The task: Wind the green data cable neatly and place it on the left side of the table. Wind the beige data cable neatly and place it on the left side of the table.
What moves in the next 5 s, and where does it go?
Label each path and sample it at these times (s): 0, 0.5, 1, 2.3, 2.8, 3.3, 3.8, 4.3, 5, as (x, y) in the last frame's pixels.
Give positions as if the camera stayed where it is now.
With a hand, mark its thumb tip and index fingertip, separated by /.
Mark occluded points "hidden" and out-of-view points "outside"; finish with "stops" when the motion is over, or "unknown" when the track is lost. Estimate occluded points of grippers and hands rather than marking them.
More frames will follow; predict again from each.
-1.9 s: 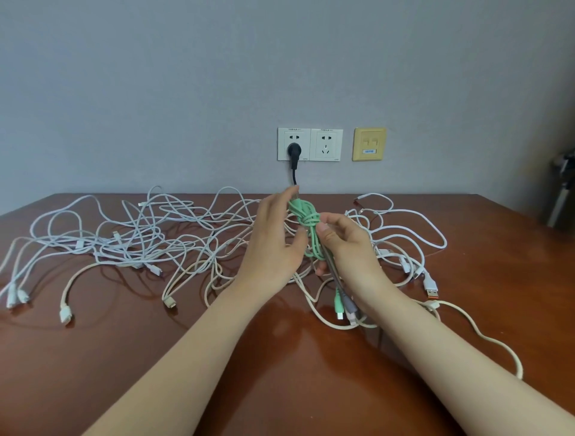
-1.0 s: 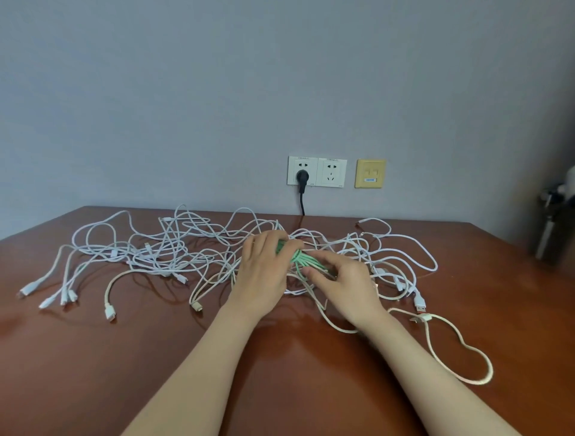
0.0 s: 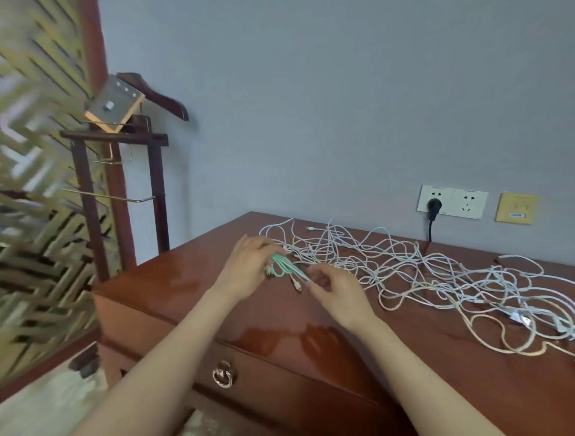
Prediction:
green data cable: (282, 263) (189, 268) (187, 291) (176, 286) (176, 286) hidden hidden hidden hidden
beige data cable: (386, 292) (386, 292) (386, 292) (365, 266) (413, 264) (426, 291) (431, 278) (430, 288) (447, 292)
left hand: (258, 265)/(279, 252) (164, 267)/(189, 256) (165, 278)/(189, 261) (359, 253)/(373, 260) (401, 249)/(410, 246) (433, 287)/(443, 272) (433, 262)/(444, 263) (405, 263)/(410, 254) (444, 291)/(456, 294)
right hand: (305, 283)/(302, 271) (223, 277)/(216, 275) (222, 283)/(219, 270) (370, 258)/(369, 243) (446, 242)/(440, 252) (442, 283)/(444, 293) (438, 273)/(437, 285) (445, 291)/(466, 302) (458, 265)/(461, 273)

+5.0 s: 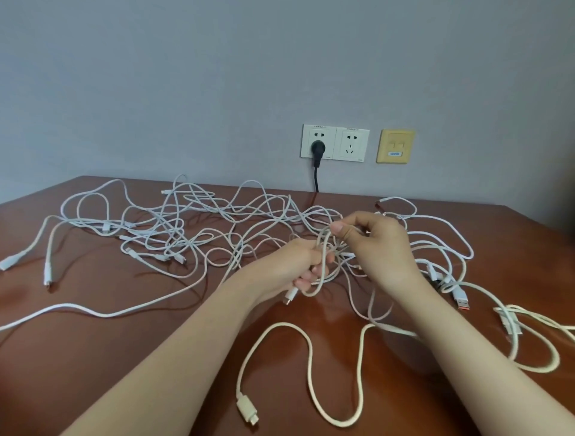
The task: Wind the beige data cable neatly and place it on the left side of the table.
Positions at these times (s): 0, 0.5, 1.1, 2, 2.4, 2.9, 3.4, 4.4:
beige data cable: (324, 254) (338, 255) (332, 247) (307, 239) (309, 246) (277, 242) (282, 241) (333, 250)
left hand: (319, 256)/(329, 261) (347, 246)/(352, 270) (337, 254)/(339, 268) (304, 225)/(318, 229) (311, 235)/(326, 241) (274, 226)/(281, 226) (286, 228)/(292, 234) (344, 241)/(335, 269)
right hand: (331, 221)/(333, 232) (342, 217)/(344, 224) (334, 222)/(337, 233) (320, 239)/(319, 252) (316, 248)/(312, 255) (318, 258)/(315, 245) (312, 254)/(308, 257) (333, 236)/(341, 235)

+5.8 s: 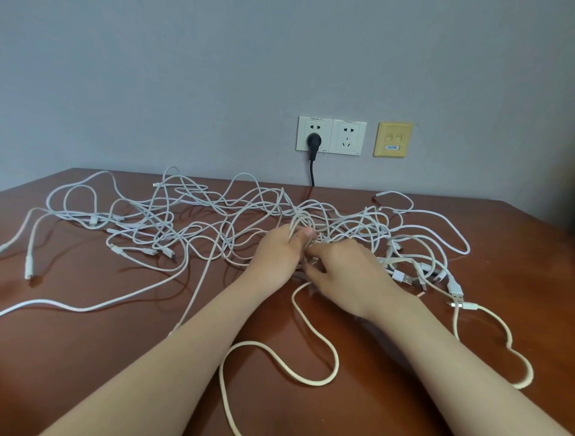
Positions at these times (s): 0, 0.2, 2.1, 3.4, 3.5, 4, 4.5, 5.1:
beige data cable: (304, 231) (304, 232) (321, 251) (290, 218) (287, 217) (291, 213) (280, 210) (258, 216)
left hand: (308, 224)/(314, 240) (309, 226)/(307, 239) (335, 230)/(323, 261) (287, 191)/(294, 224) (295, 195)/(294, 222) (305, 205)/(299, 217) (289, 199)/(295, 220) (268, 192)/(270, 201)
right hand: (304, 256)/(305, 261) (299, 259)/(299, 255) (318, 243)/(326, 238) (324, 234)/(316, 232) (319, 235)/(316, 235) (305, 239)/(307, 243) (319, 254)/(308, 248) (303, 247)/(312, 257)

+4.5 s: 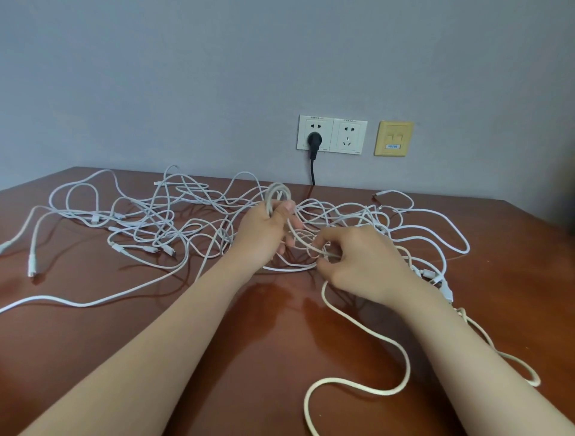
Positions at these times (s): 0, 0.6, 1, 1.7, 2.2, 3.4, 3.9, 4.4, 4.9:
beige data cable: (280, 209) (258, 214) (275, 223) (315, 237) (294, 234) (321, 252) (321, 269) (337, 249) (367, 255)
left hand: (289, 198)/(295, 218) (268, 191)/(270, 199) (292, 190)/(292, 216) (333, 239)/(318, 250) (308, 216)/(312, 234) unknown
right hand: (318, 252)/(308, 246) (303, 245)/(312, 255) (291, 260)/(300, 260) (342, 214)/(341, 224) (313, 232)/(325, 258) (315, 219)/(334, 252) (326, 207)/(355, 251) (342, 202)/(357, 242) (338, 224)/(362, 243)

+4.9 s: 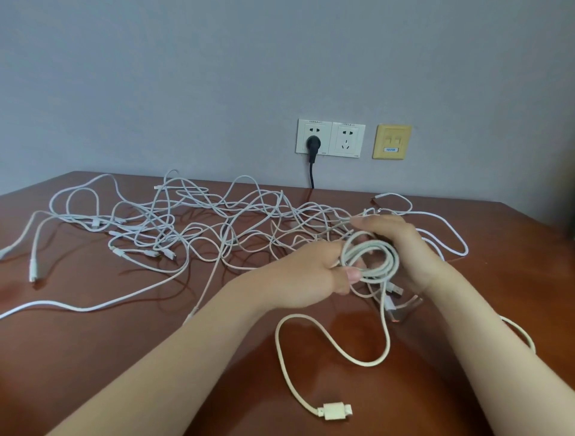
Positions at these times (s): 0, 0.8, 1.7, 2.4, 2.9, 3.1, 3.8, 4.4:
beige data cable: (367, 258) (329, 215) (307, 236) (336, 241) (351, 252) (353, 246) (319, 214) (296, 214)
left hand: (361, 273)/(365, 276) (321, 218)/(317, 202) (315, 239)/(313, 236) (320, 239)/(326, 239) (356, 265)/(341, 254) (348, 252)/(340, 246) (315, 214)/(318, 205) (289, 208)/(279, 195)
right hand: (338, 228)/(361, 246) (328, 222)/(328, 239) (318, 231)/(311, 231) (334, 215)/(342, 231) (339, 233)/(346, 237) (351, 247)/(340, 246) (323, 249)/(317, 245) (318, 231)/(329, 248)

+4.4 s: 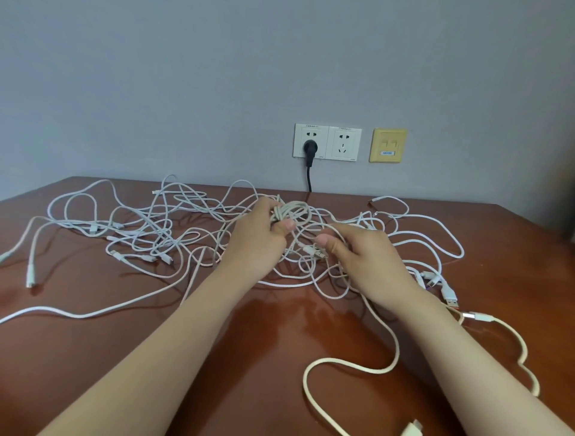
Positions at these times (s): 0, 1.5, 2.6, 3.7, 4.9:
beige data cable: (292, 218) (315, 207) (334, 221) (333, 216) (311, 215)
left hand: (285, 212)/(276, 200) (321, 221)/(317, 209) (342, 232)/(331, 225) (343, 232)/(329, 223) (294, 217)/(294, 192)
right hand: (314, 235)/(325, 252) (323, 207)/(321, 222) (333, 209)/(336, 211) (332, 214)/(333, 215) (330, 209)/(323, 216)

